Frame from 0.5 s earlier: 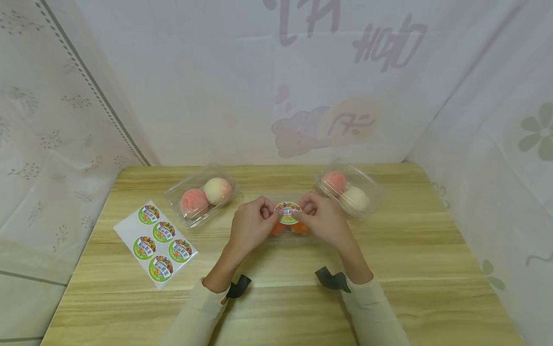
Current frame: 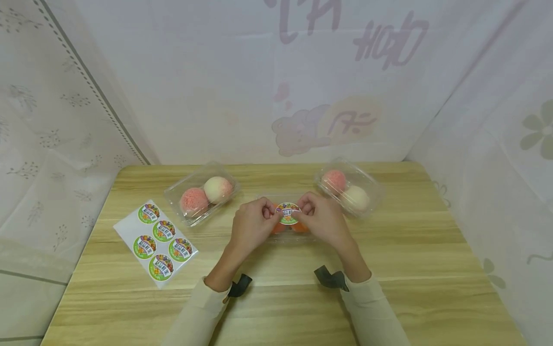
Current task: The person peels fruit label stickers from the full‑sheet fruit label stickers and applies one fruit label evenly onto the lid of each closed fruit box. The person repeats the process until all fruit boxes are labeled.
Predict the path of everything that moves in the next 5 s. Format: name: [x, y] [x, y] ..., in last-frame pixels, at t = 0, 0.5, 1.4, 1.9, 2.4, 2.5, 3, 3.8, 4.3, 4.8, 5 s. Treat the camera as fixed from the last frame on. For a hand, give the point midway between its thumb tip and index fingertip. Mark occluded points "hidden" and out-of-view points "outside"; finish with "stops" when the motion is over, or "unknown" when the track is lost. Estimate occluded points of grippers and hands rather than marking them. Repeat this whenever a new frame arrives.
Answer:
left hand: [286, 216] [286, 216] [287, 214] [287, 214] [286, 214] [285, 215] [284, 214] [283, 215] [278, 219] [273, 224] [270, 227]
right hand: [305, 213] [303, 214] [298, 216] [304, 216] [307, 216] [307, 216] [307, 215] [309, 216] [310, 218] [322, 218] [327, 223]

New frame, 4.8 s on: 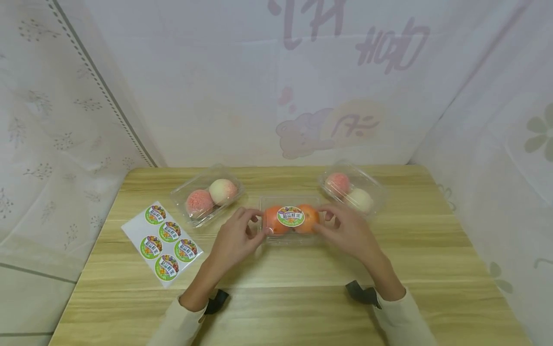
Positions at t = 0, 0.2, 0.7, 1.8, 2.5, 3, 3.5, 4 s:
clear box of oranges: [290, 219] [291, 219] [290, 218] [285, 201] [284, 188] [283, 181] stops
round colorful fruit sticker: [290, 216] [291, 216] [290, 214] [284, 197] [283, 183] [283, 176] stops
left hand: [276, 225] [274, 228] [273, 229] [271, 211] [270, 195] [270, 188] [270, 184] [270, 183]
right hand: [325, 220] [330, 225] [331, 231] [323, 210] [321, 195] [320, 187] stops

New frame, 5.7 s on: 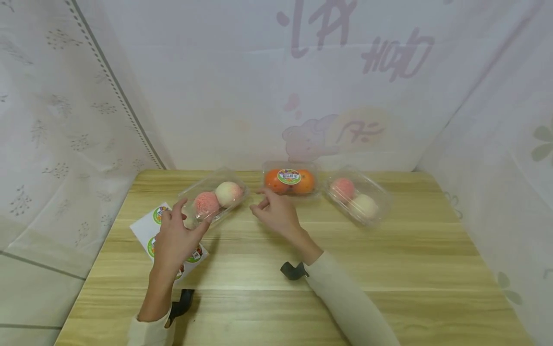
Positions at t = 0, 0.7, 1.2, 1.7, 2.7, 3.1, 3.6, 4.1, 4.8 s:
clear box of peaches: [215, 199] [215, 199] [215, 200] [217, 205] [227, 218] [233, 224] [245, 229] [260, 231] [280, 229]
left hand: [206, 209] [205, 212] [203, 214] [202, 217] [212, 227] [216, 232] [229, 236] [245, 235] [266, 231]
right hand: [263, 199] [253, 193] [251, 196] [252, 202] [260, 214] [265, 220] [278, 226] [294, 229] [314, 229]

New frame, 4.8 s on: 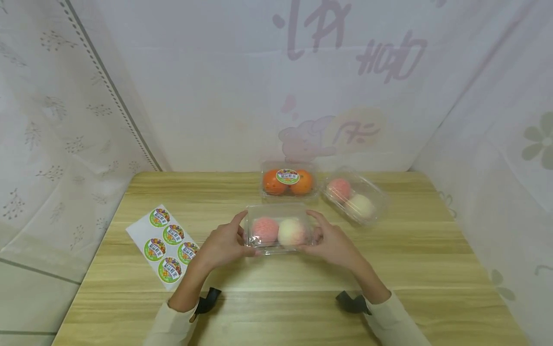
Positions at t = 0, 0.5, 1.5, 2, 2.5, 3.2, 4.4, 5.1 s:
white sheet of fruit stickers: [165, 246] [165, 246] [165, 246] [166, 246] [169, 247] [184, 250] [234, 251] [267, 251]
round colorful fruit sticker: [160, 217] [160, 217] [160, 217] [160, 218] [161, 218] [179, 218] [241, 220] [278, 223]
left hand: [263, 232] [271, 230] [191, 225] [154, 228] [159, 230] [181, 228] [246, 227] [283, 227]
right hand: [312, 230] [319, 229] [320, 229] [320, 229] [321, 229] [321, 229] [327, 223] [291, 214]

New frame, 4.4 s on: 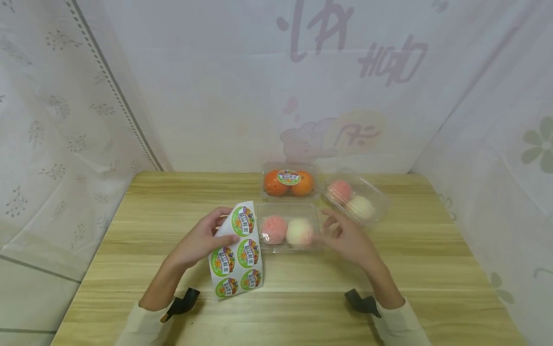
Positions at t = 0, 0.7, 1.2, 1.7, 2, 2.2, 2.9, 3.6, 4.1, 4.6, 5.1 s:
white sheet of fruit stickers: [236, 251] [269, 251] [270, 250] [268, 250] [269, 250] [269, 250] [270, 247] [272, 242] [270, 242] [267, 241] [261, 239]
round colorful fruit sticker: [243, 220] [279, 223] [282, 225] [281, 226] [282, 226] [282, 226] [284, 226] [284, 227] [282, 228] [280, 227] [276, 224]
left hand: [248, 227] [284, 228] [288, 229] [287, 228] [287, 228] [287, 228] [288, 228] [288, 224] [282, 219] [279, 216] [272, 213]
right hand: [328, 224] [293, 214] [290, 215] [290, 215] [290, 214] [291, 214] [293, 214] stops

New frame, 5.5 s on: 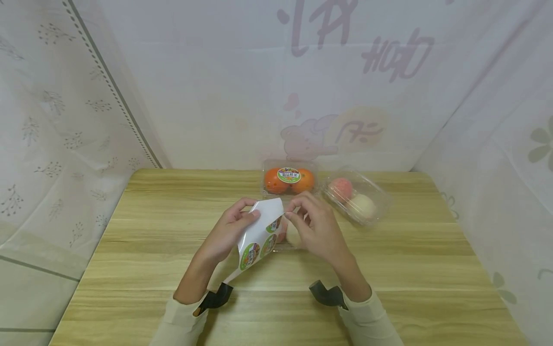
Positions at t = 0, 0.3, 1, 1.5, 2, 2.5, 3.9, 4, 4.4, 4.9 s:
white sheet of fruit stickers: [260, 237] [259, 237] [258, 238] [258, 240] [257, 243] [245, 248] [190, 254] [189, 256] stops
round colorful fruit sticker: [275, 223] [275, 221] [276, 221] [277, 219] [277, 218] [279, 215] [284, 212] [284, 212] [288, 211] [289, 210]
left hand: [269, 211] [268, 211] [265, 210] [263, 210] [255, 213] [236, 219] [173, 228] [172, 229] [172, 231] [217, 211]
right hand: [297, 215] [299, 214] [300, 214] [301, 214] [301, 214] [302, 213] [307, 211] stops

